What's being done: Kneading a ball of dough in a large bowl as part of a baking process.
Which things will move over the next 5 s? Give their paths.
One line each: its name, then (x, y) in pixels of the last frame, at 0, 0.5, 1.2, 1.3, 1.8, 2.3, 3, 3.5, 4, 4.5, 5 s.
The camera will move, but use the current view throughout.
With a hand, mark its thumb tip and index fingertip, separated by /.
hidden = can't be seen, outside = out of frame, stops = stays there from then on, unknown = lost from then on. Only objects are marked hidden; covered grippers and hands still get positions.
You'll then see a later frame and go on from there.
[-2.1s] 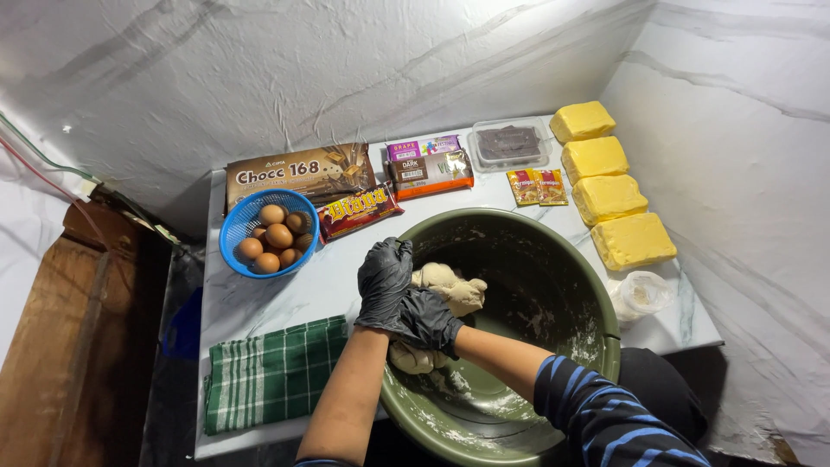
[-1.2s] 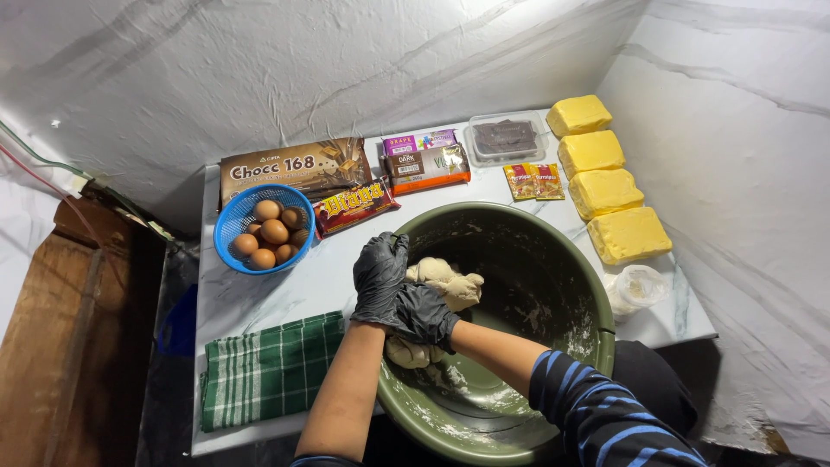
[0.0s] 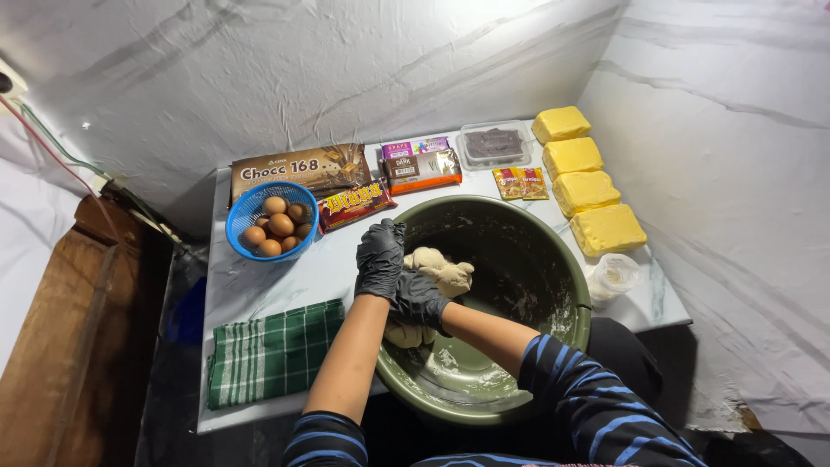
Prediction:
smooth pale dough ball: (410, 327) (430, 346) (472, 371) (473, 368) (473, 370) (466, 352) (446, 365) (435, 350) (437, 351) (488, 361) (449, 355)
right hand: (372, 306)/(380, 296) (415, 353)/(424, 343) (430, 328)/(443, 328) (432, 326)/(444, 325) (438, 363)/(444, 335) (432, 338)/(451, 317) (403, 348)/(425, 347) (389, 315)/(398, 306) (393, 322)/(394, 308) (488, 337)/(492, 336) (440, 357)/(443, 371)

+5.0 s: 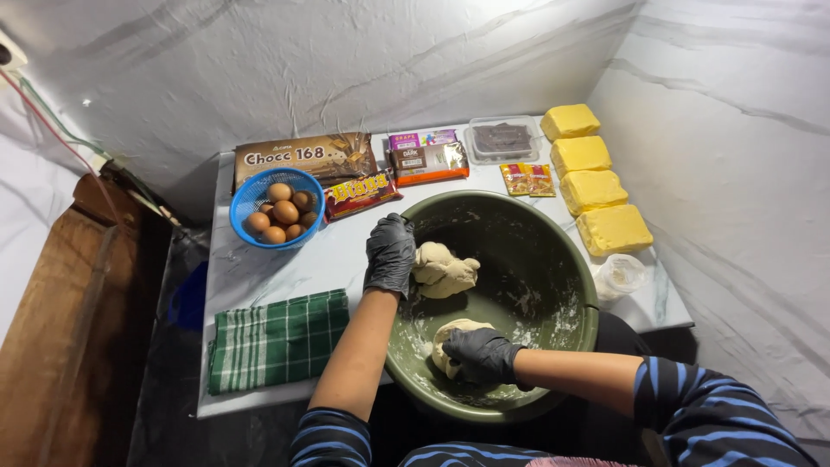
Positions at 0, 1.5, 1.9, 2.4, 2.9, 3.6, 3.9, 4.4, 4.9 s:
smooth pale dough ball: (456, 348) (453, 356) (451, 359) (477, 370) (459, 359) (435, 350) (431, 345) (433, 351) (471, 368)
right hand: (447, 350)/(450, 364) (428, 354)/(435, 327) (420, 339)/(427, 328) (459, 358)/(465, 355) (469, 383)/(452, 362) (409, 350)/(423, 318) (410, 354)/(418, 322) (414, 365)/(422, 341) (413, 368)/(424, 360)

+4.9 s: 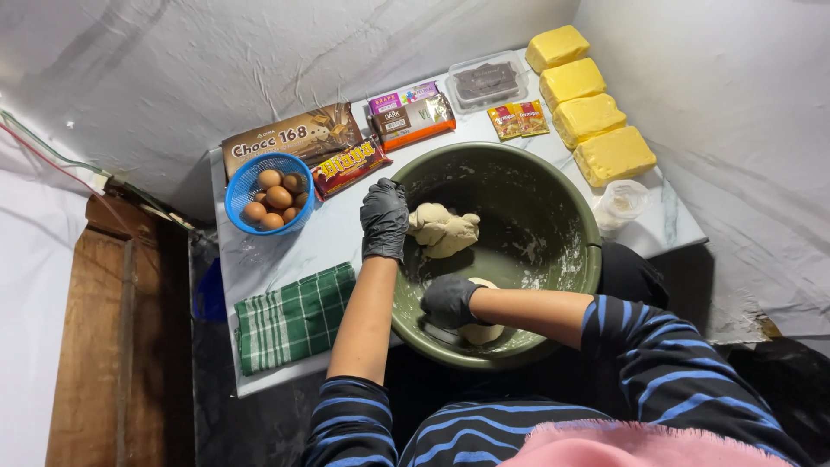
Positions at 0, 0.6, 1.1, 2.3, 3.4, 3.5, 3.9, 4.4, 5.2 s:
smooth pale dough ball: (477, 315) (490, 315) (469, 297) (521, 248) (516, 254) (517, 255) (517, 253) (512, 250) (513, 245)
lumpy pale dough ball: (442, 230) (442, 230) (442, 230) (444, 235) (462, 273) (463, 272) (466, 260) (460, 230) (445, 253)
large green plastic bowl: (492, 254) (487, 260) (485, 261) (476, 250) stops
left hand: (402, 187)/(388, 191) (401, 188)/(387, 193) (400, 189)/(385, 193) (453, 218)/(430, 209) (483, 243)/(467, 242) (484, 238)/(467, 239) (481, 223)/(468, 230) (471, 225)/(457, 215) (456, 240)/(432, 225)
right hand: (420, 323)/(430, 314) (465, 315)/(475, 301) (425, 267)/(437, 259) (493, 204)/(502, 203) (495, 207)/(500, 207) (494, 207)/(500, 208) (502, 200)/(508, 203) (497, 206)/(503, 204) (514, 158)/(523, 149)

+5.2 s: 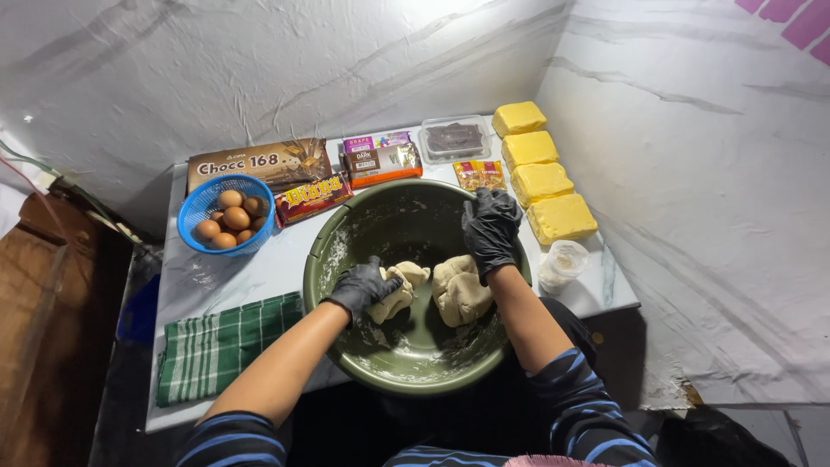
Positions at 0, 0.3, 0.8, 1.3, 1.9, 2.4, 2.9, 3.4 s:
lumpy pale dough ball: (394, 291) (407, 293) (403, 291) (402, 284) (399, 278) (412, 284) (405, 288) (404, 282)
left hand: (405, 279)/(385, 262) (425, 301)/(432, 267) (427, 277)/(407, 266) (424, 241)/(410, 250) (422, 276)/(402, 246) (427, 299)/(419, 254) (424, 257)/(410, 258) (417, 248)/(406, 253)

